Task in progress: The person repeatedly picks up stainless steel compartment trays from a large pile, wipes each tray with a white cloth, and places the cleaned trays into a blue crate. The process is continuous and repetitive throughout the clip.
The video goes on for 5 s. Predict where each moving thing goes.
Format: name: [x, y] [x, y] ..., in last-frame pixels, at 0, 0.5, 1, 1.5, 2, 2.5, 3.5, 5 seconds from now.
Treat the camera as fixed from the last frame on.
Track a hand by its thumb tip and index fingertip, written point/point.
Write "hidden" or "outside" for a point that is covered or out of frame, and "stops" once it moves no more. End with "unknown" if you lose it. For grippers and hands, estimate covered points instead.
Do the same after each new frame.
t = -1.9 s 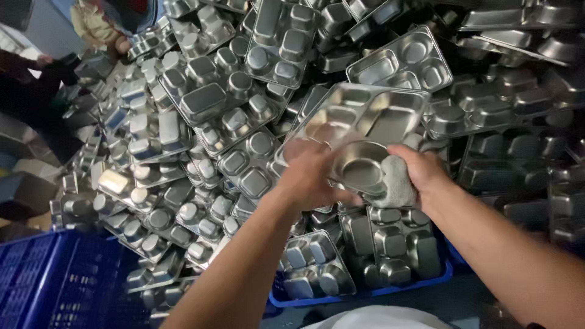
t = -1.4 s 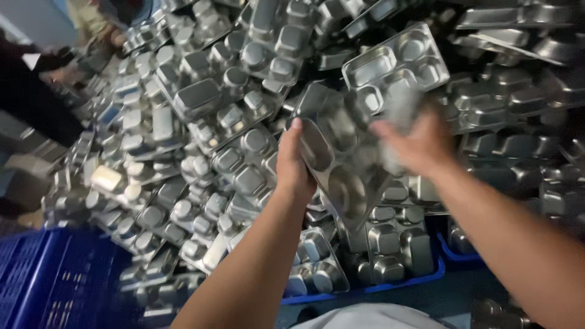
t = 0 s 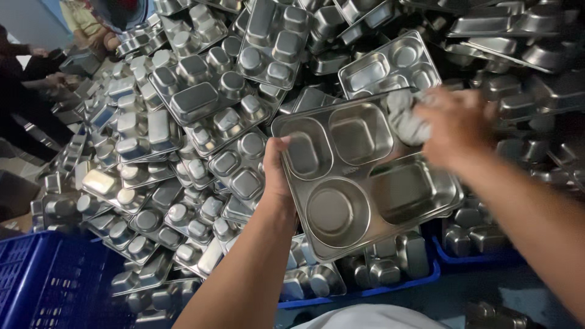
white cloth: [406, 117] [384, 174] [357, 157] [353, 210] [409, 169] [412, 158] [175, 319] [141, 307]
steel compartment tray: [366, 174] [359, 162] [348, 148] [366, 161] [370, 165] [327, 192] outside [14, 324]
left hand: [284, 137]/[311, 137] [287, 126]/[309, 127] [309, 116]/[317, 113] [329, 124]/[337, 120] [307, 120]/[323, 125] [248, 168]/[271, 167] outside [105, 295]/[117, 286]
right hand: [433, 134]/[423, 111] [398, 183]/[391, 168] [374, 198]/[365, 183] [342, 173]/[337, 178] [412, 173]/[411, 163] [396, 136]/[407, 137] [126, 325]/[147, 319] [136, 294]/[154, 286]

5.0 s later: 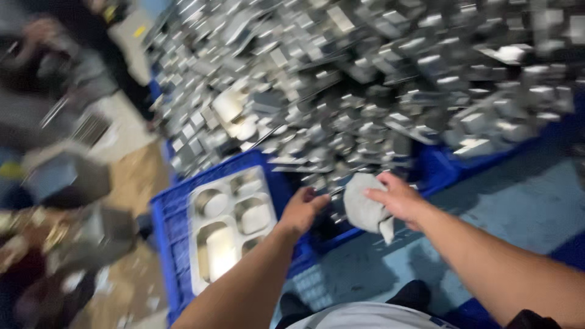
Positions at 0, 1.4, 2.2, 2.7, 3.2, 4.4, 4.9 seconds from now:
white cloth: [367, 205] outside outside outside outside outside outside
left hand: [328, 194]/[317, 188] outside outside outside outside outside outside/[578, 46]
right hand: [366, 192]/[369, 186] outside outside outside outside outside outside

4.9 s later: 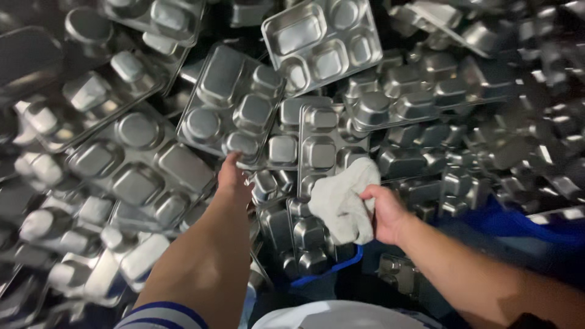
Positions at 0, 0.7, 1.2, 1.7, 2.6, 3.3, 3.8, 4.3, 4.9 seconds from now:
white cloth: [346, 201] [347, 209] [356, 120] [332, 125] [322, 193] [331, 267] [359, 160] [412, 156] [423, 131]
steel compartment tray: [232, 105] [239, 89] [323, 100] [335, 152] [325, 130] [296, 135] [299, 152] [325, 180] [342, 197]
left hand: [237, 151]/[237, 155] [221, 128]/[237, 120] [294, 151]/[298, 124] [324, 100]/[348, 83] [271, 100]/[315, 92] [227, 102]/[281, 84] [223, 132]/[293, 110] [245, 159]/[309, 136] [286, 219]/[335, 181]
right hand: [361, 193]/[340, 190] [369, 203]/[348, 196] [386, 102]/[352, 89] [318, 146]/[343, 99] [316, 238]/[330, 176] [331, 227]/[346, 189] [334, 190]/[347, 146] [444, 129]/[421, 123] [443, 110]/[416, 118]

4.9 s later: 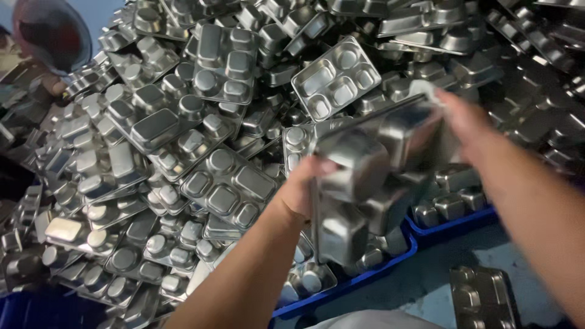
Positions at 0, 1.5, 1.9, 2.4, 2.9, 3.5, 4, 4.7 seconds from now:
white cloth: [435, 119] [396, 202] [454, 128] [417, 169] [333, 198] [381, 201] [286, 278] outside
steel compartment tray: [377, 175] [358, 111] [367, 136] [375, 191] [344, 174] [224, 214] [138, 253] outside
left hand: [327, 162]/[359, 146] [274, 136]/[297, 126] [292, 132]/[317, 124] [316, 158]/[337, 158] [282, 156]/[304, 154] [190, 164]/[228, 165] [137, 242]/[169, 235] outside
right hand: [442, 96]/[428, 112] [392, 151]/[395, 160] [383, 126]/[405, 121] [400, 143]/[402, 145] [345, 235]/[335, 208] [376, 149]/[386, 153] [285, 230]/[288, 224] outside

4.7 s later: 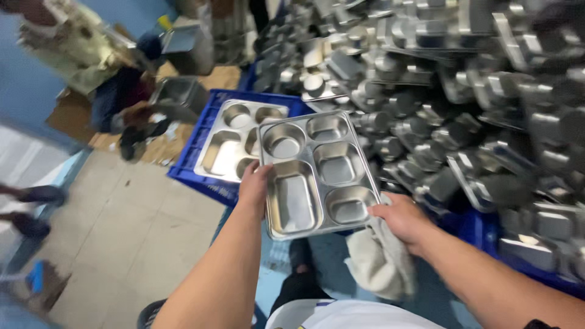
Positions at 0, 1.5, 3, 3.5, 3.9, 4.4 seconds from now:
white cloth: [380, 260] [546, 176] outside outside outside outside
steel compartment tray: [318, 174] [242, 102] stops
left hand: [274, 167]/[267, 159] [551, 206]/[572, 188] outside outside outside outside
right hand: [368, 210]/[361, 203] outside/[545, 179] outside outside outside outside

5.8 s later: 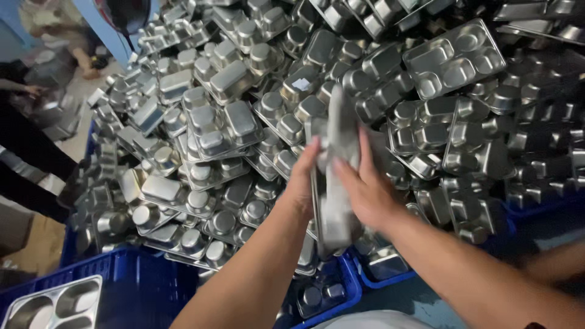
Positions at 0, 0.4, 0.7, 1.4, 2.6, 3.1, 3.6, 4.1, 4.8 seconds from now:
white cloth: [341, 164] [346, 212] [360, 180] [414, 139] [350, 211] [306, 213] [214, 252] [244, 241] [399, 246]
steel compartment tray: [331, 187] [314, 154] [338, 159] [361, 181] [272, 175] [242, 205] [142, 283] outside outside
left hand: [315, 136]/[343, 141] [281, 122]/[308, 116] [294, 130]/[312, 127] [313, 166]/[348, 166] [228, 152]/[250, 141] [183, 255]/[161, 270] outside [186, 244]/[157, 246] [435, 266]/[440, 254]
right hand: [338, 169]/[355, 136] [336, 195]/[353, 165] [348, 199]/[357, 147] [428, 131]/[395, 134] [355, 181]/[353, 184] [283, 172]/[282, 176] [191, 229]/[193, 230] [248, 230]/[243, 238] [433, 217]/[403, 225]

